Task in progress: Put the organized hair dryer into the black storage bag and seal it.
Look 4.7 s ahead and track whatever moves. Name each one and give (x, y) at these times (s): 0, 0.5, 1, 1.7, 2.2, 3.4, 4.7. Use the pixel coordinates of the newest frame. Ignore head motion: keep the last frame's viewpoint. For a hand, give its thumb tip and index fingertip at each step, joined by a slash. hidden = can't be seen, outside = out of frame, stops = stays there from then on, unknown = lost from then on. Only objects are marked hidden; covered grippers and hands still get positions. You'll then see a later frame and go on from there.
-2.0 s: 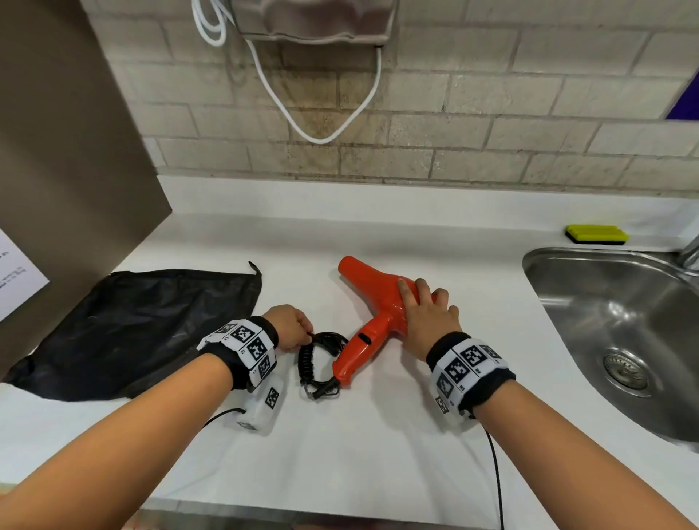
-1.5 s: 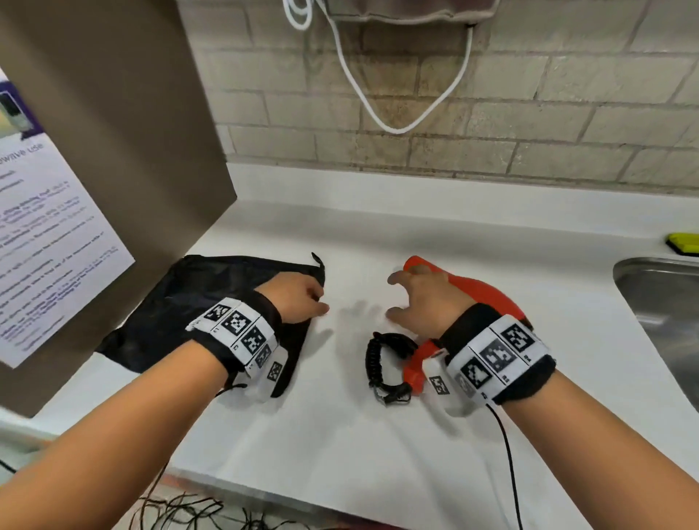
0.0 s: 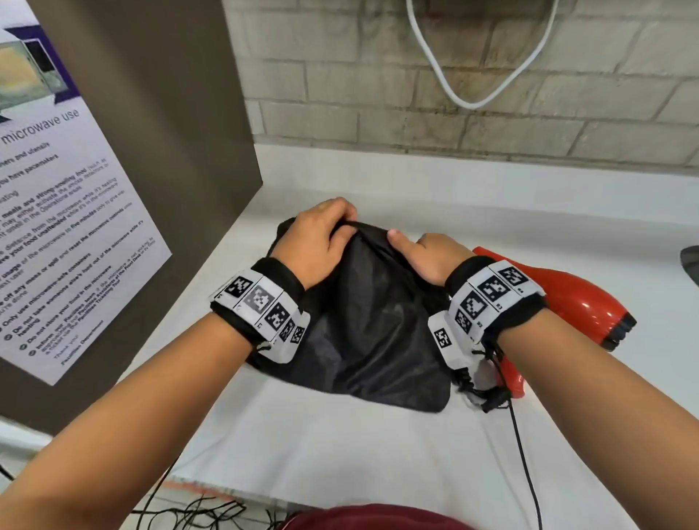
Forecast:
red hair dryer with black cord: (559, 299) (559, 299) (559, 299) (559, 299) (559, 299) (556, 300) (519, 189)
black zippered storage bag: (358, 322) (376, 327) (391, 269) (400, 267) (395, 261) (417, 296) (452, 339)
left hand: (350, 225)/(351, 223) (349, 276)/(356, 267) (337, 228)/(358, 239) (329, 261)/(359, 262) (349, 283)/(335, 241) (365, 308)/(364, 274) (405, 320)/(436, 299)
right hand: (387, 232)/(411, 272) (423, 249)/(372, 249) (439, 236)/(441, 227) (473, 238)/(451, 237) (447, 274)/(448, 242) (491, 379)/(509, 326) (497, 302)/(492, 258)

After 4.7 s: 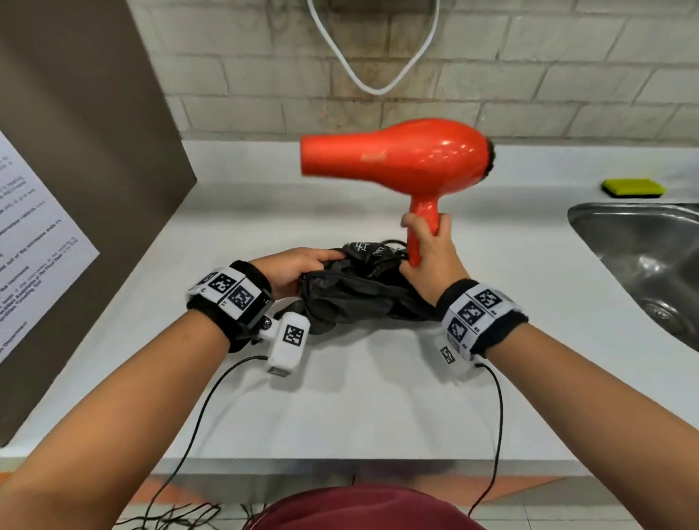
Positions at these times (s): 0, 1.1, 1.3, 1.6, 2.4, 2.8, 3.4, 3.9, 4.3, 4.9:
red hair dryer with black cord: (415, 161) (371, 175) (368, 167) (365, 150) (350, 168) (385, 198) hidden hidden hidden hidden
black zippered storage bag: (358, 287) (341, 258) (343, 252) (349, 242) (353, 249) (354, 227) (357, 196) (365, 221) (364, 226) (371, 225)
left hand: (328, 283)/(356, 264) (271, 184)/(283, 172) (280, 169)/(294, 165) (275, 158)/(288, 154) (309, 121)/(310, 134) (362, 179)/(358, 127) (327, 193)/(316, 108) (328, 219)/(313, 150) (331, 229)/(315, 160) (285, 170)/(300, 153)
right hand: (408, 261)/(400, 223) (415, 255)/(382, 231) (417, 250)/(382, 226) (409, 240)/(384, 215) (403, 244)/(384, 185) (406, 248)/(388, 198) (417, 228)/(435, 242) (427, 240)/(447, 186) (449, 189)/(445, 185) (467, 174)/(468, 173)

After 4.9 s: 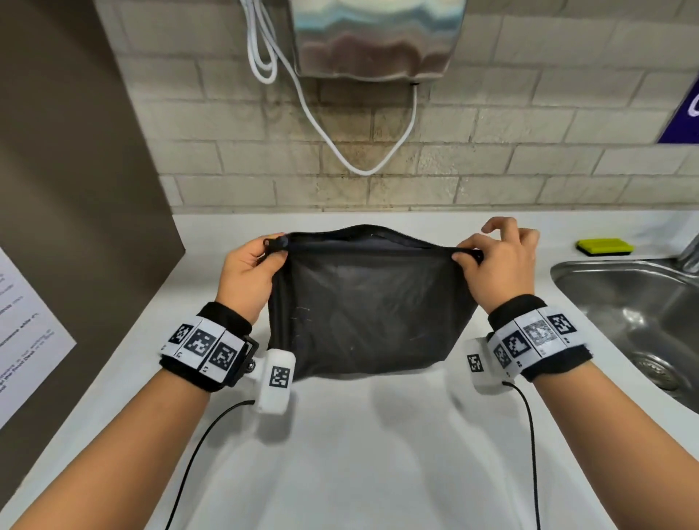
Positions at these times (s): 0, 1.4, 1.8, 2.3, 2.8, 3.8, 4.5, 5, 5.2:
black zippered storage bag: (369, 304) (346, 338) (344, 343) (344, 333) (367, 329) (379, 337) (329, 290) (253, 278) (241, 274)
left hand: (281, 253)/(297, 238) (322, 273)/(316, 267) (332, 287)/(335, 287) (314, 262)/(327, 248) (320, 253)/(326, 242) (294, 288)/(324, 282) (224, 248)/(234, 229) (168, 233)/(180, 227) (164, 227)/(175, 222)
right hand: (459, 252)/(460, 249) (341, 273)/(347, 272) (337, 281)/(350, 296) (373, 253)/(375, 273) (417, 249)/(419, 264) (488, 288)/(488, 297) (422, 228)/(432, 211) (329, 223)/(311, 223) (313, 217)/(297, 216)

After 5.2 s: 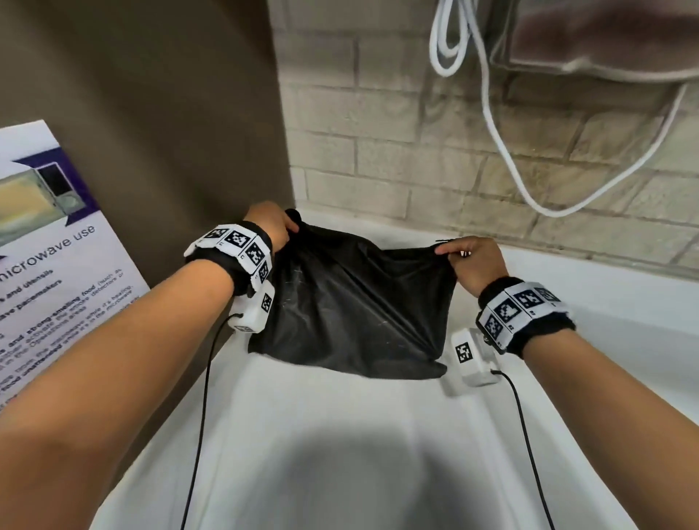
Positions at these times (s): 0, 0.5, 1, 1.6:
black zippered storage bag: (352, 304) (348, 296) (347, 293) (335, 273)
left hand: (285, 236)/(296, 229) (303, 241)/(296, 230) (307, 311)/(321, 265) (273, 285)/(310, 248)
right hand: (453, 253)/(432, 248) (413, 285)/(425, 253) (392, 342)/(379, 300) (381, 310)/(375, 277)

